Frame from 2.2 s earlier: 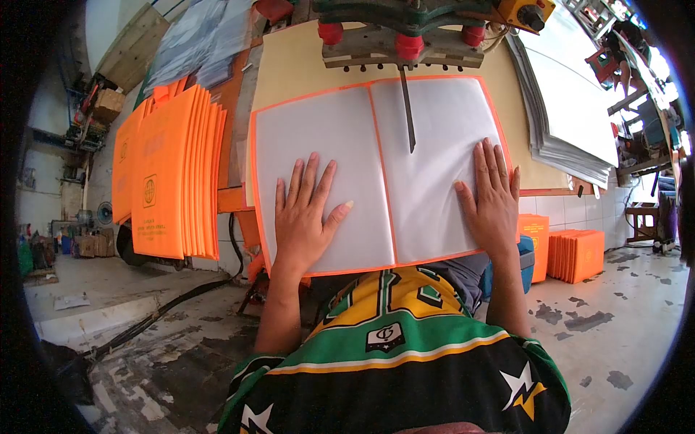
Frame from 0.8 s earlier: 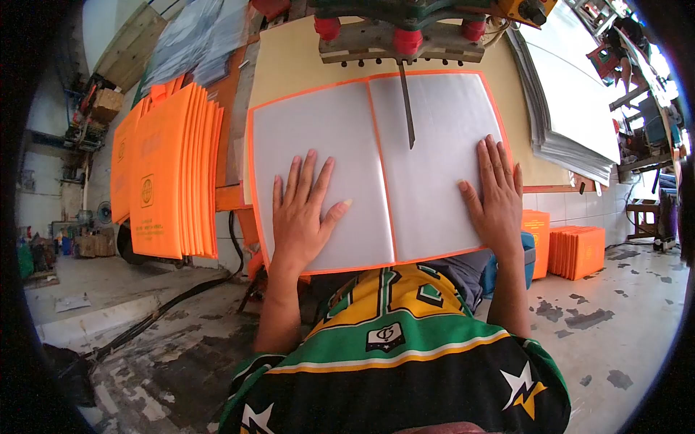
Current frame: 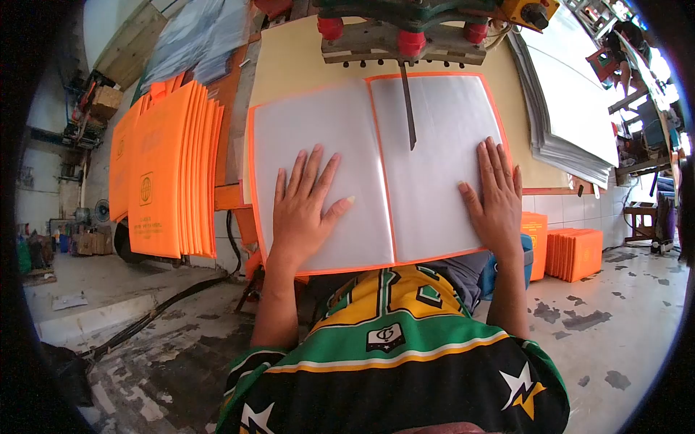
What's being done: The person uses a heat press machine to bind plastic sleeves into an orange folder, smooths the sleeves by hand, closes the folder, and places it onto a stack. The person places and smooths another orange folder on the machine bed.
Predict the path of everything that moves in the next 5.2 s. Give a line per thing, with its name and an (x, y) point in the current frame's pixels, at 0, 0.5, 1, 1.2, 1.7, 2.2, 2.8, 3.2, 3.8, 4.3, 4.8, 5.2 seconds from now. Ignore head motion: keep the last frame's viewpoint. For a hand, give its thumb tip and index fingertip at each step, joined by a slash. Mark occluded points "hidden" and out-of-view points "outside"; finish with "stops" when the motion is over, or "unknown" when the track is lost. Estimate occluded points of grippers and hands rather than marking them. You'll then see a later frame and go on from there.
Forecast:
right hand: (461, 184)/(484, 145) (462, 184)/(484, 144) (462, 185)/(485, 145) (463, 185)/(485, 145) (461, 182)/(483, 142) (461, 183)/(483, 144) (461, 184)/(484, 144) (457, 194)/(484, 142) (506, 228)/(523, 147) (496, 237)/(550, 145) (473, 210)/(515, 145) (512, 199)/(526, 176)

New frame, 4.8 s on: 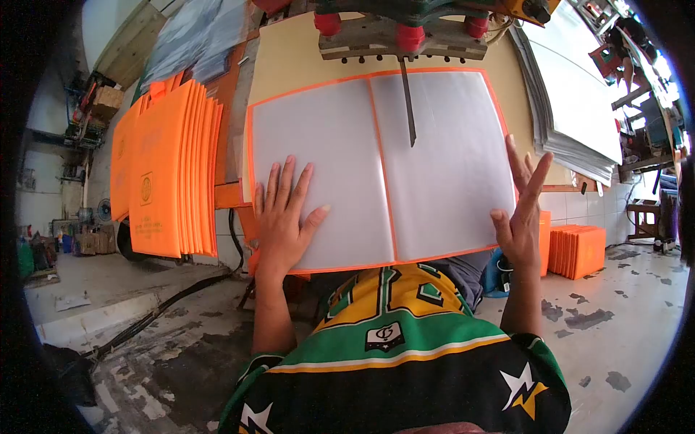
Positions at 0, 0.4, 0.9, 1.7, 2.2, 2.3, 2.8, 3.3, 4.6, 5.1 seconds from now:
orange folder with clear plastic sleeves: (383, 165) (383, 167) (398, 131) (402, 79) stops
left hand: (327, 208)/(309, 166) (250, 230)/(226, 205) (267, 187)/(262, 166) (279, 126)/(275, 112) (282, 125)/(277, 111) (283, 124)/(277, 110) (280, 125)/(275, 111) (280, 125)/(276, 112) (302, 155)/(285, 130) (303, 154)/(285, 130)
right hand: (475, 208)/(518, 142) (514, 196)/(528, 174) (516, 170)/(530, 145) (521, 109)/(524, 109) (522, 108)/(525, 107) (522, 108)/(526, 106) (522, 108)/(527, 108) (525, 109)/(527, 109) (532, 131)/(530, 125) (532, 130)/(532, 129)

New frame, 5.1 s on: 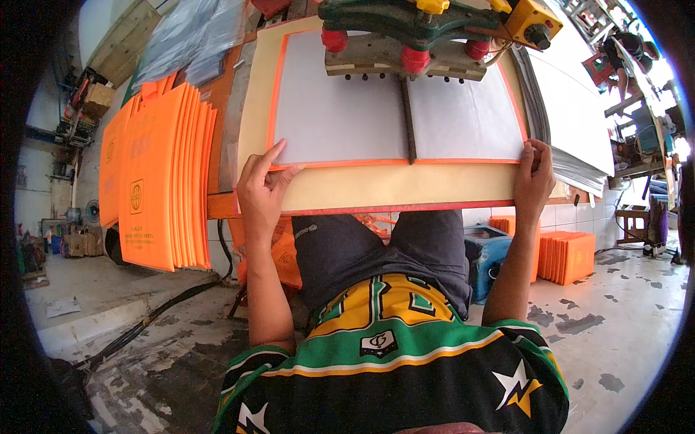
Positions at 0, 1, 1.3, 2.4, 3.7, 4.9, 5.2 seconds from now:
left hand: (301, 166)/(282, 140) (301, 166)/(282, 140) (300, 166)/(282, 140) (297, 167)/(281, 141) (300, 166)/(284, 135) (290, 158)/(272, 132) (288, 159)/(273, 131)

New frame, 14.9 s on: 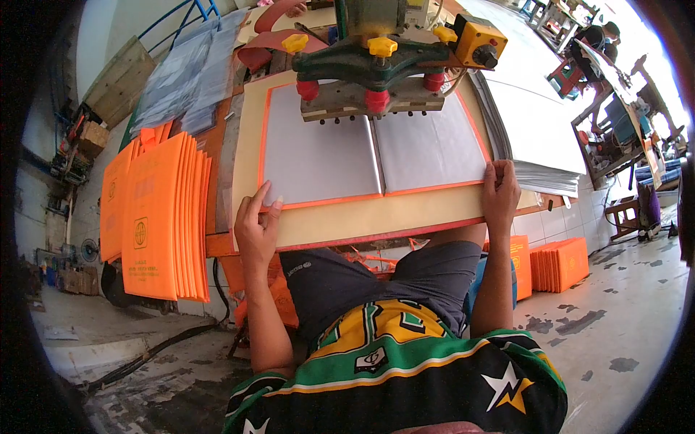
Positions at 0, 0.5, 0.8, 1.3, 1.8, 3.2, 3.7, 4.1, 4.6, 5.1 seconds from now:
left hand: (279, 200)/(268, 182) (254, 206)/(253, 194) (176, 422)/(204, 390) outside outside (166, 255)/(170, 254) (259, 190)/(245, 179) (256, 183)/(251, 177) (250, 179)/(252, 172) (250, 182)/(264, 166)
right hand: (491, 164)/(494, 170) (491, 164)/(494, 168) (491, 164)/(494, 167) (491, 164)/(493, 168) (491, 164)/(494, 169) (490, 163)/(493, 167) (490, 164)/(496, 161) (491, 163)/(496, 159) (493, 161)/(496, 160) (493, 155)/(490, 149)

